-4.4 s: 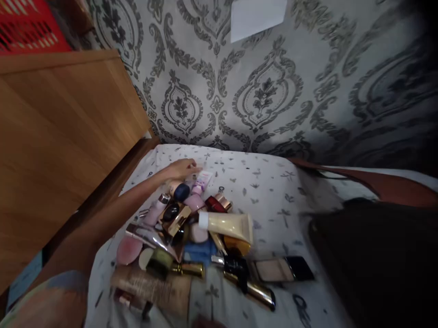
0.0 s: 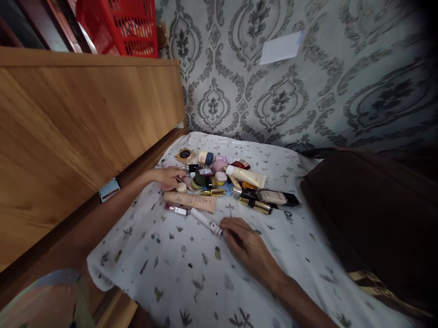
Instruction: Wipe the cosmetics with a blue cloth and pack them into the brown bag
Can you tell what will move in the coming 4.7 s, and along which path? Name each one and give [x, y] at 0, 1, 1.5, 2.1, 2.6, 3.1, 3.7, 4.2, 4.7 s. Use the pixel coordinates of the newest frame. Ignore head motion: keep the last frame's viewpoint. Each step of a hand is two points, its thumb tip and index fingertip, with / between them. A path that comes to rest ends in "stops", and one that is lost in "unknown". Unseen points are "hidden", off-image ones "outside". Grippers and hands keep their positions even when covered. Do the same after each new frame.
beige jar with navy lid: [205, 158] [205, 158] [205, 158] [205, 158] [204, 156] [198, 141] [191, 136] [186, 133] [180, 142]
pink makeup sponge: [219, 164] [219, 164] [219, 164] [219, 164] [207, 157] [196, 152] [212, 157] stops
pale pink bottle: hidden [179, 173] [168, 169] stops

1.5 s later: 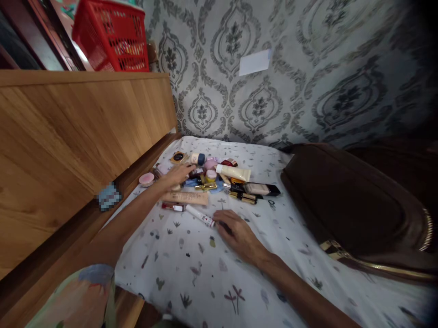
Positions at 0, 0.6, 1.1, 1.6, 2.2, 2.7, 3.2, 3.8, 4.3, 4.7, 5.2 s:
red jar with gold lid: [229, 164] [229, 164] [229, 164] [229, 164] [229, 164] [229, 164] [229, 164] [243, 163] [255, 163] [251, 163] [251, 163]
pale yellow tube with white cap: [234, 172] [234, 172] [234, 172] [234, 172] [234, 172] [234, 172] [234, 172] [249, 158] [249, 157] [228, 165] [228, 165]
beige jar with navy lid: [198, 159] [198, 159] [195, 157] [189, 144] [182, 141] [178, 139] [172, 147] [164, 160] stops
pink makeup sponge: [210, 164] [210, 164] [198, 159] [188, 154] [203, 158] [203, 158] [203, 158] [203, 158] [203, 158] [199, 155] [194, 152]
left hand: [187, 178]/[194, 171] [182, 164]/[185, 159] [204, 178]/[212, 173] [197, 175]/[196, 165] [193, 137]/[191, 128] [179, 143]/[178, 136] [185, 161]/[185, 150] [243, 168]/[241, 162] [251, 164]/[249, 158] [219, 161]/[215, 161] [194, 158]/[194, 149]

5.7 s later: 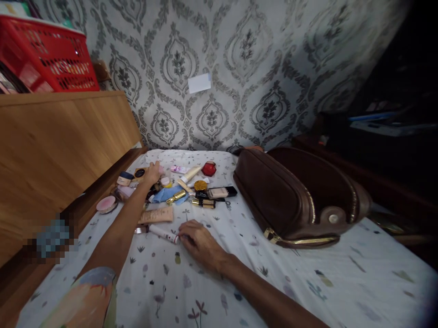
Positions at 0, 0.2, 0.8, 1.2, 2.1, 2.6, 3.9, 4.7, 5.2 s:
blue cloth: [168, 194] [168, 194] [168, 194] [168, 194] [168, 194] [168, 194] [144, 192] [135, 200] [127, 207]
pale yellow tube with white cap: [192, 173] [192, 173] [188, 174] [182, 178] stops
gold cosmetic tube: [177, 197] [177, 197] [177, 197] [177, 197] [177, 205] [158, 204] stops
black makeup pen: [201, 195] [201, 195] [201, 195] [217, 198] [206, 200] stops
dark red bottle with white cap: [147, 191] [147, 191] [147, 191] [147, 191] [147, 191] hidden [154, 195] [163, 196] [163, 196]
left hand: [162, 173]/[161, 166] [174, 169]/[173, 167] [184, 175]/[185, 171] [221, 193]/[217, 187] [178, 211]/[187, 207] [166, 194]/[166, 195] [143, 182]/[140, 182] [140, 188]/[140, 184] [123, 206]/[132, 196]
right hand: [182, 237]/[178, 241] [182, 236]/[178, 241] [183, 237]/[180, 243] [183, 238]/[178, 242] [182, 235]/[177, 238] [184, 235]/[177, 237] [184, 232]/[177, 234] [184, 233]/[177, 235] outside

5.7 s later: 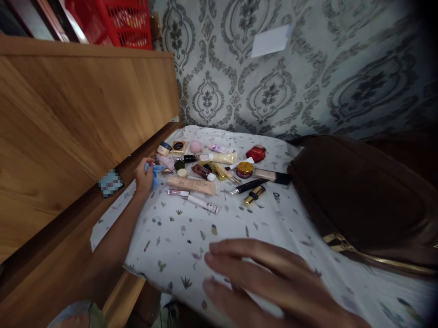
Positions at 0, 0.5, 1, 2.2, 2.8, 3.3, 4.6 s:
blue cloth: [155, 172] [172, 183] [169, 175] [162, 171] [246, 216] [245, 219] [242, 216]
red jar with gold lid: [256, 154] [256, 154] [256, 154] [259, 164] [255, 224] [254, 221] [261, 217]
left hand: [150, 167]/[155, 163] [180, 181]/[181, 178] [173, 173]/[175, 171] [168, 166]/[166, 163] [251, 219]/[263, 207] [242, 214]/[258, 202] [233, 214]/[249, 217]
right hand: [234, 292]/[202, 278] [216, 210]/[205, 204] [235, 180]/[230, 176] [258, 157]/[264, 151] [252, 226]/[248, 206] [247, 230]/[247, 205] [264, 220]/[259, 201]

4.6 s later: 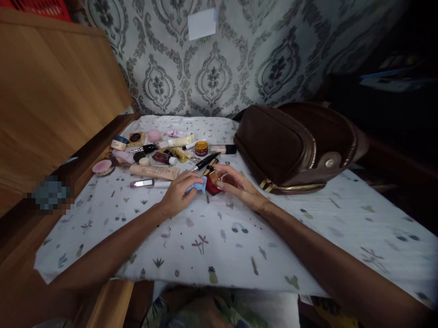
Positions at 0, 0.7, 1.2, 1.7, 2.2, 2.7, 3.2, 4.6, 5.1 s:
blue cloth: [198, 185] [213, 189] [207, 186] [214, 185] [214, 181] [210, 185] [207, 182] [211, 193] [210, 190]
red jar with gold lid: [215, 182] [215, 177] [217, 175] [220, 176] [220, 175] [219, 181] [217, 179] [224, 176] [223, 179]
left hand: [192, 186]/[204, 184] [206, 196]/[219, 196] [201, 188]/[215, 184] [205, 194]/[221, 191] [203, 190]/[220, 184] [201, 190]/[217, 181] [200, 186]/[214, 173] [203, 190]/[216, 188] [207, 193]/[217, 189]
right hand: [216, 182]/[212, 169] [221, 172]/[222, 171] [218, 180]/[220, 166] [223, 171]/[225, 174] [220, 179]/[224, 167] [222, 175]/[226, 178] [218, 185]/[215, 168] [227, 168]/[229, 179] [230, 168]/[225, 184]

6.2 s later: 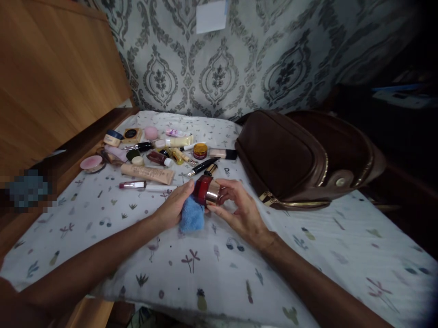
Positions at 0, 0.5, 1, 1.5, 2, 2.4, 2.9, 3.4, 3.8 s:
blue cloth: [192, 215] [187, 210] [191, 199] [176, 212] [191, 214] [183, 201] [187, 198] [176, 196] [207, 216]
red jar with gold lid: [207, 190] [207, 190] [199, 208] [197, 205] [210, 186] [212, 205] [200, 203] [213, 218] [216, 214]
left hand: [196, 179]/[209, 189] [205, 187]/[202, 191] [198, 188]/[202, 195] [197, 186]/[197, 191] [211, 202]/[204, 201] [194, 181]/[186, 183] [198, 189]/[200, 182] [209, 214]/[228, 208] [211, 216]/[224, 204]
right hand: [208, 207]/[214, 183] [214, 200]/[205, 187] [207, 216]/[199, 200] [206, 223]/[205, 195] [211, 200]/[216, 182] [209, 211]/[207, 191] [199, 216]/[199, 191] [199, 217]/[198, 201] [206, 220]/[204, 204]

